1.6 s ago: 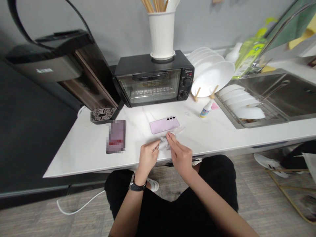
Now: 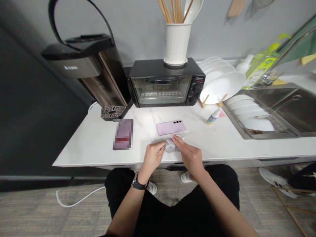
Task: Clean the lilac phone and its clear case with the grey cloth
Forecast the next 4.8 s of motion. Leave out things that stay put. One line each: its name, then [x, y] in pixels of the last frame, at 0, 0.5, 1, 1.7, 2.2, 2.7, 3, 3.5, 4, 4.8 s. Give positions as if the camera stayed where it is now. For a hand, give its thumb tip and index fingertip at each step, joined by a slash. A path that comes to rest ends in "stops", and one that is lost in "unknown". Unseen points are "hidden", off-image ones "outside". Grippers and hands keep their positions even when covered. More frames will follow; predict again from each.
grey cloth: [171, 145] [168, 146] [175, 143] [163, 151] [171, 146] [188, 136] [174, 143] [166, 149] [180, 141] [176, 142]
left hand: [165, 148]/[170, 149] [166, 148]/[171, 147] [167, 147]/[172, 146] [165, 149]/[168, 153] [167, 148]/[168, 151] [171, 147]/[174, 141] [168, 148]/[171, 145] [168, 148]/[170, 151] [170, 147]/[172, 142] [169, 147]/[172, 143]
right hand: [185, 150]/[177, 139] [179, 151]/[173, 140] [189, 148]/[181, 137] [173, 155]/[166, 144] [183, 152]/[175, 141] [199, 142]/[194, 130] [187, 150]/[180, 137] [176, 155]/[169, 145] [192, 147]/[185, 135] [189, 150]/[182, 137]

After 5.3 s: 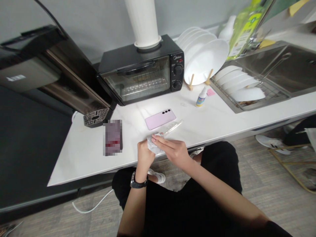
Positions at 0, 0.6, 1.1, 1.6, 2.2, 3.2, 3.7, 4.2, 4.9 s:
grey cloth: [155, 145] [167, 134] [175, 128] [157, 141] [154, 146] [174, 127] [154, 143] [155, 147] [174, 127]
left hand: [157, 143]/[159, 148] [159, 141]/[162, 135] [159, 141]/[162, 134] [156, 144]/[159, 145] [156, 143]/[161, 143] [158, 141]/[162, 135] [155, 145]/[159, 145] [155, 145]/[159, 147] [158, 142]/[162, 135]
right hand: [167, 148]/[155, 141] [181, 135]/[170, 127] [186, 130]/[178, 120] [170, 143]/[160, 134] [168, 147]/[156, 143] [185, 131]/[178, 120] [168, 146]/[156, 137] [170, 146]/[157, 142] [187, 132]/[180, 120]

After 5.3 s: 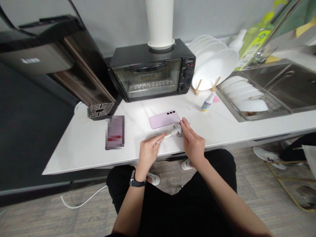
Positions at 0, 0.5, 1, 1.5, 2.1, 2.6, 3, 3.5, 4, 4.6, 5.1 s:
grey cloth: [177, 129] [157, 142] [157, 147] [174, 132] [169, 133] [153, 148] [160, 142] [177, 130] [179, 129] [156, 143] [158, 145]
left hand: [162, 141]/[166, 135] [158, 143]/[162, 146] [161, 144]/[165, 142] [163, 141]/[166, 135] [161, 142]/[165, 137] [160, 145]/[165, 139] [158, 143]/[161, 147] [163, 141]/[166, 134] [164, 141]/[166, 135] [158, 144]/[159, 148] [159, 144]/[159, 149]
right hand: [187, 135]/[184, 123] [167, 148]/[163, 135] [170, 148]/[159, 141] [188, 135]/[179, 125] [179, 139]/[173, 128] [167, 150]/[154, 143] [174, 145]/[163, 137] [191, 134]/[181, 123] [191, 133]/[185, 122] [171, 146]/[160, 136] [172, 146]/[161, 139]

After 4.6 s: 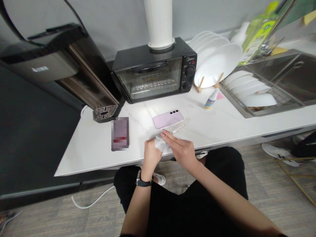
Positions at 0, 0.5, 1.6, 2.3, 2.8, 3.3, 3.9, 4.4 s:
grey cloth: [161, 143] [163, 144] [184, 130] [190, 129] [181, 127] [177, 131] [187, 127] [181, 132]
left hand: [163, 144]/[164, 148] [164, 143]/[164, 148] [168, 138]/[172, 134] [172, 137]/[177, 129] [173, 136]/[178, 130] [171, 136]/[175, 130] [175, 135]/[180, 128] [174, 137]/[179, 132]
right hand: [176, 145]/[165, 135] [177, 145]/[166, 138] [196, 131]/[189, 121] [202, 134]/[193, 123] [188, 140]/[180, 130] [179, 147]/[170, 142] [195, 134]/[190, 125] [185, 143]/[179, 134]

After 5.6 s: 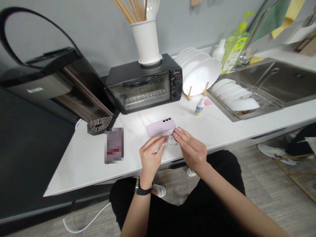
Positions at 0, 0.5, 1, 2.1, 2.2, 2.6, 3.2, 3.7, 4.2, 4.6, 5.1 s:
clear phone case: [168, 138] [163, 143] [167, 144] [161, 146] [162, 144] [168, 140] [163, 144] [166, 139] [166, 138] [167, 143] [166, 138]
grey cloth: [174, 136] [161, 148] [173, 146] [166, 148] [168, 145] [174, 137] [164, 148] [172, 135] [162, 146] [173, 143] [169, 140]
left hand: [164, 145]/[168, 139] [162, 148]/[168, 143] [161, 151]/[167, 143] [159, 151]/[164, 144] [157, 151]/[162, 143] [165, 147]/[170, 140] [163, 147]/[170, 140] [162, 146]/[166, 139] [165, 145]/[169, 140] [161, 150]/[167, 142] [165, 144]/[170, 138]
right hand: [182, 145]/[177, 137] [170, 159]/[160, 157] [183, 154]/[176, 148] [175, 156]/[167, 150] [177, 154]/[170, 148] [183, 147]/[175, 138] [174, 156]/[164, 153] [181, 143]/[174, 134] [172, 155]/[163, 149] [183, 153]/[175, 146] [177, 146]/[170, 136]

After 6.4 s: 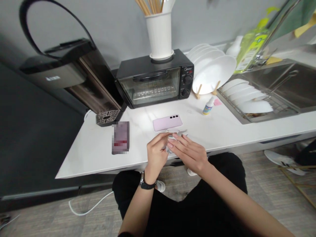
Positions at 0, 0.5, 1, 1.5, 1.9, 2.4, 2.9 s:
clear phone case: [170, 140] [176, 136] [177, 137] [181, 137] [173, 142] [176, 138] [174, 141]
grey cloth: [171, 145] [182, 136] [187, 134] [185, 137] [177, 144] [181, 137] [180, 148]
left hand: [167, 143]/[175, 138] [173, 142]/[178, 134] [174, 142]/[180, 138] [178, 143]/[184, 136] [169, 145]/[176, 138] [174, 144]/[180, 140] [169, 146]/[175, 139]
right hand: [179, 153]/[170, 147] [192, 141]/[186, 132] [185, 152]/[177, 145] [192, 144]/[186, 135] [185, 156]/[178, 149] [186, 150]/[180, 142] [189, 153]/[183, 145]

